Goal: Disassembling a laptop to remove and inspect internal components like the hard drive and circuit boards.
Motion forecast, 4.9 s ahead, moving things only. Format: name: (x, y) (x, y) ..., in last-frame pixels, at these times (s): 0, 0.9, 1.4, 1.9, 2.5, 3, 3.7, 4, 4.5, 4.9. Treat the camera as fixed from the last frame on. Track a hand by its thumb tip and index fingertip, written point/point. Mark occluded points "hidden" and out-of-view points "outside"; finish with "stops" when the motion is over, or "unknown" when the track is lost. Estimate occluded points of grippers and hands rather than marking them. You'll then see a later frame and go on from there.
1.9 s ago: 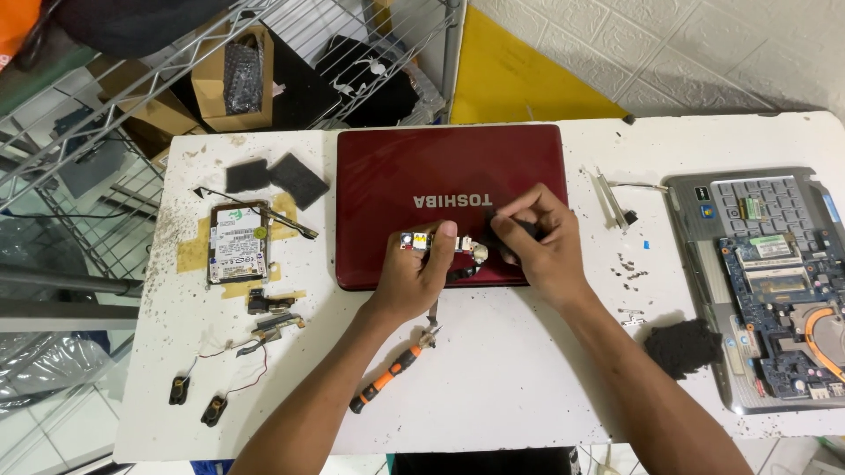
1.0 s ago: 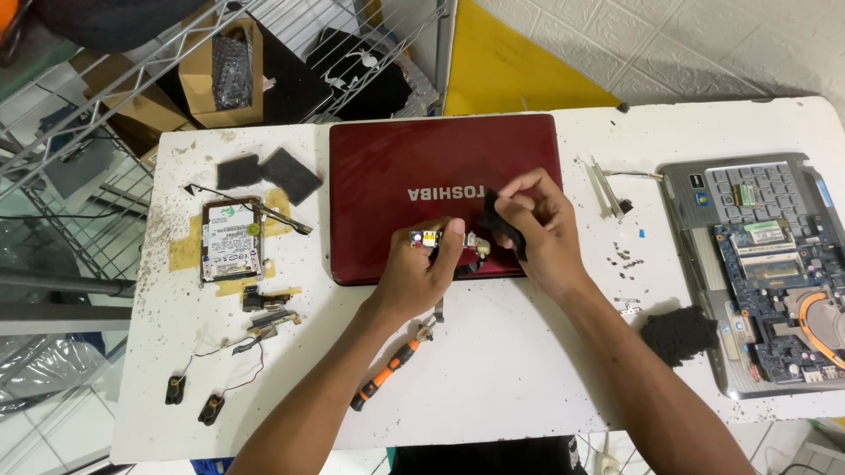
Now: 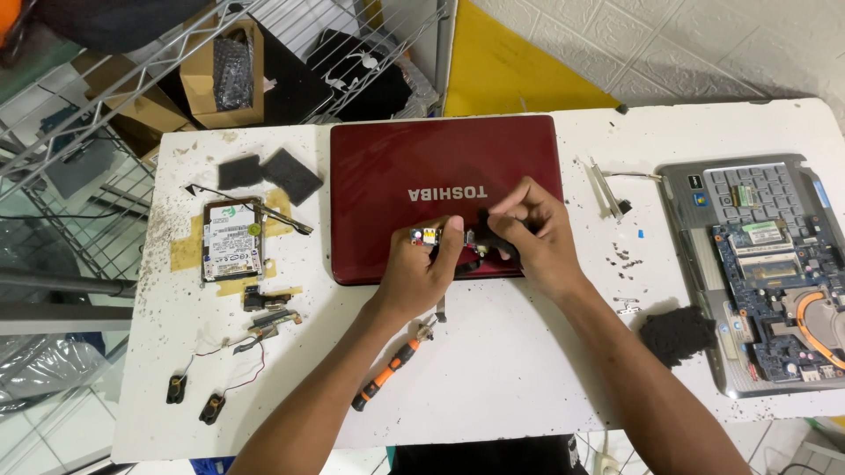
left hand: (461, 218)/(451, 266) (454, 216)/(445, 268) (454, 217)/(448, 268) (452, 217)/(447, 270) (472, 229)/(458, 276) (464, 222)/(455, 270) (471, 224)/(458, 272) (473, 226)/(457, 276) (461, 219)/(462, 258) (465, 235)/(464, 255)
right hand: (489, 220)/(487, 213) (491, 226)/(491, 218) (496, 218)/(495, 211) (494, 225)/(491, 217) (490, 222)/(491, 213) (487, 233)/(488, 225) (482, 229)/(486, 226) (481, 232)/(484, 228) (470, 237)/(477, 209) (474, 238)/(481, 225)

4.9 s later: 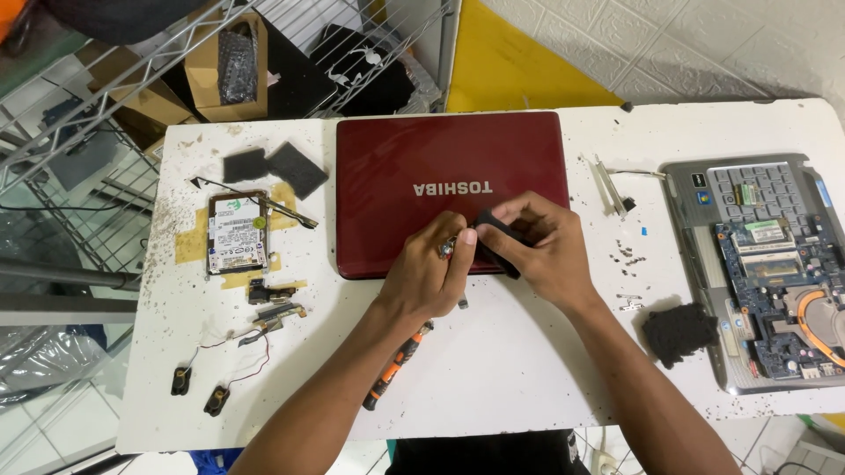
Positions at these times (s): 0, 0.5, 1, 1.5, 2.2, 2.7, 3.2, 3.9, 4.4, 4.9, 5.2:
small circuit board with ribbon cable: (449, 245) (471, 259) (469, 257) (423, 200) (487, 255) (474, 247) (477, 246) (480, 249) (440, 239) (444, 246) (444, 231)
black foam pad: (502, 239) (517, 227) (511, 229) (486, 193) stops
ragged black foam pad: (680, 331) (680, 331) (680, 331) (680, 331) (691, 337) (695, 348) (703, 328) (717, 284) (481, 200) (499, 212) (501, 210)
left hand: (472, 231)/(469, 251) (487, 248)/(475, 248) (487, 249)/(473, 244) (421, 202)/(427, 214) (484, 243)/(466, 277) (470, 235)/(457, 271) (470, 236)/(461, 271) (476, 241)/(469, 277) (455, 223)/(453, 256) (464, 231)/(463, 247) (453, 221)/(456, 248)
right hand: (481, 234)/(488, 221) (499, 220)/(505, 212) (493, 225)/(500, 217) (529, 181)/(543, 158) (688, 341)/(682, 306) (708, 345)/(704, 328) (723, 344)/(741, 344) (711, 312)/(711, 293) (484, 218)/(491, 214) (490, 214)/(493, 232) (494, 219)/(493, 225)

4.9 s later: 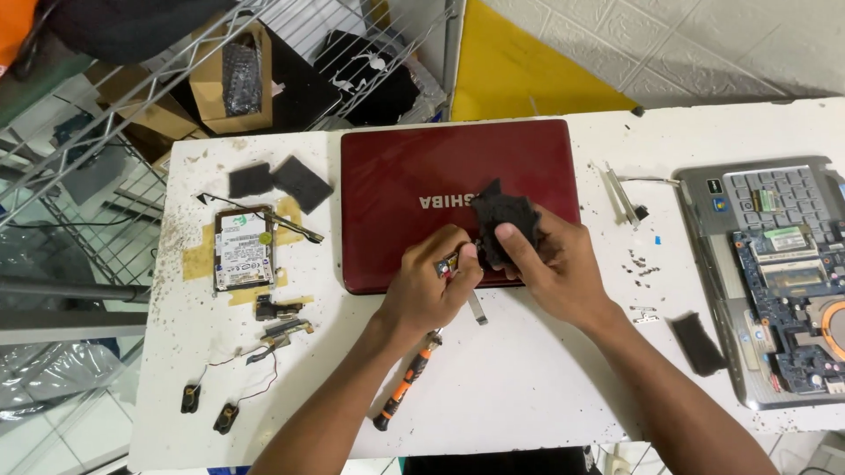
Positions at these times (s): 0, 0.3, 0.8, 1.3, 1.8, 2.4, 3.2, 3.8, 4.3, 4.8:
small circuit board with ribbon cable: (452, 261) (452, 247) (466, 233) (458, 215) (462, 268) (487, 287) (483, 285) (487, 290) stops
ragged black foam pad: (507, 228) (509, 226) (529, 222) (541, 225) (505, 257) (509, 269) (505, 254) stops
left hand: (471, 247)/(471, 262) (460, 237)/(463, 264) (479, 235)/(478, 257) (447, 228)/(461, 230) (471, 236)/(474, 245) (481, 254)/(475, 277) stops
right hand: (498, 231)/(501, 248) (502, 235)/(501, 241) (534, 203)/(526, 207) (532, 204)/(527, 198) (499, 237)/(499, 232) (486, 250)/(482, 252) (497, 235)/(490, 235) (491, 235)/(489, 252) (489, 235)/(483, 249) (488, 237)/(485, 260)

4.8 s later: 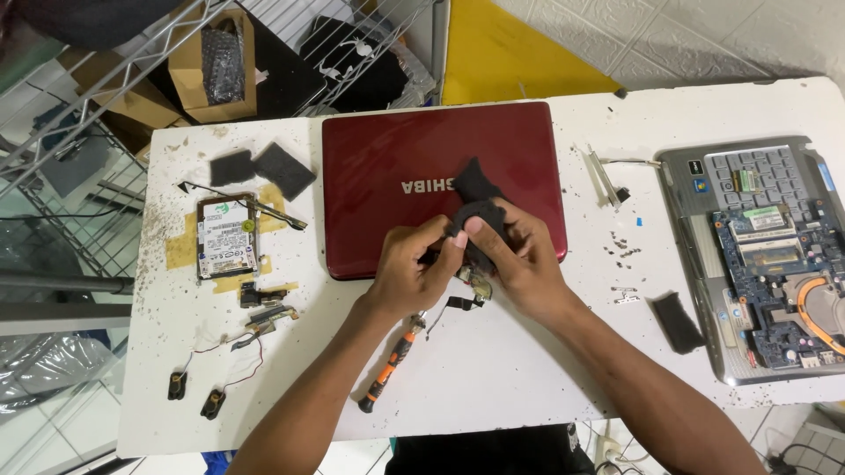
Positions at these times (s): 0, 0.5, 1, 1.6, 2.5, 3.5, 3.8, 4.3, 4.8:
small circuit board with ribbon cable: (469, 274) (463, 260) (469, 265) (449, 250) (429, 225) (447, 258) (443, 250) (437, 195) (447, 206)
ragged black foam pad: (478, 228) (472, 218) (472, 218) (485, 199) (504, 172) (510, 191) (667, 128) (545, 161) (501, 197)
narrow black foam strip: hidden hidden hidden (451, 200) (404, 169) (481, 214) (735, 115) (723, 144) (723, 144)
left hand: (458, 233)/(453, 264) (444, 222)/(443, 255) (461, 229)/(448, 266) (448, 219)/(447, 246) (421, 198)/(423, 230) (459, 235)/(468, 230) (444, 222)/(458, 224) (439, 203)/(447, 214) (447, 211)/(455, 217)
right hand: (464, 218)/(462, 241) (475, 216)/(471, 228) (464, 219)/(453, 221) (473, 217)/(466, 217) (496, 190)/(492, 189) (491, 208)/(493, 204) (686, 123)/(675, 116) (535, 174)/(538, 157) (502, 198)/(500, 185)

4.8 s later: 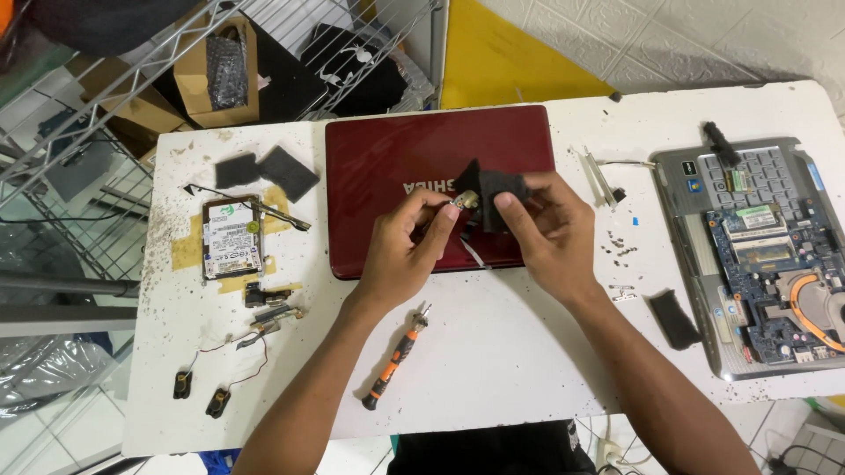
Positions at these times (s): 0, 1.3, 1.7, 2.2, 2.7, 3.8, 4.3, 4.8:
small circuit board with ribbon cable: (452, 206) (449, 218) (445, 230) (442, 232) (446, 229) (450, 226) stops
ragged black foam pad: (503, 198) (489, 221) (481, 230) (479, 226) (482, 234) (482, 221) (480, 229) (480, 231)
left hand: (452, 211)/(459, 217) (442, 218)/(444, 211) (455, 231)/(438, 216) (453, 230)/(431, 224) (450, 229)/(429, 224) (459, 231)/(444, 215) (453, 228)/(432, 223) (453, 232)/(429, 225)
right hand: (505, 198)/(502, 186) (478, 218)/(484, 222) (468, 226)/(476, 226) (468, 225)/(474, 228) (466, 226)/(472, 229) (474, 216)/(478, 205) (469, 220)/(473, 214) (469, 222)/(473, 216)

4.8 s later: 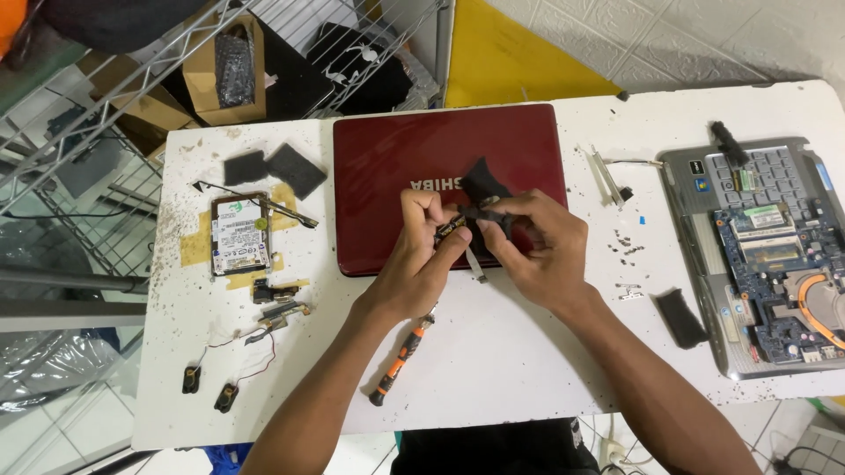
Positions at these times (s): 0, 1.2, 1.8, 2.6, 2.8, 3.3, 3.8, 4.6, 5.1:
small circuit board with ribbon cable: (462, 219) (456, 221) (460, 223) (462, 220) (469, 211) (483, 206) (487, 207) (479, 206) (480, 204)
ragged black foam pad: (491, 227) (484, 226) (492, 227) (498, 228) (506, 219) (501, 213) (494, 221) (490, 215) (493, 224)
left hand: (463, 228)/(440, 221) (458, 221)/(439, 223) (458, 230)/(443, 231) (458, 224)/(440, 224) (471, 223)/(456, 203) (468, 218)/(467, 237) (476, 221)/(468, 236) (473, 222)/(462, 228) (474, 225)/(461, 236)
right hand: (479, 218)/(484, 212) (477, 225)/(481, 219) (478, 224)/(484, 216) (492, 216)/(493, 215) (500, 209)/(503, 212) (499, 204)/(509, 202) (483, 216)/(493, 212) (480, 217)/(488, 198) (481, 220)/(482, 213)

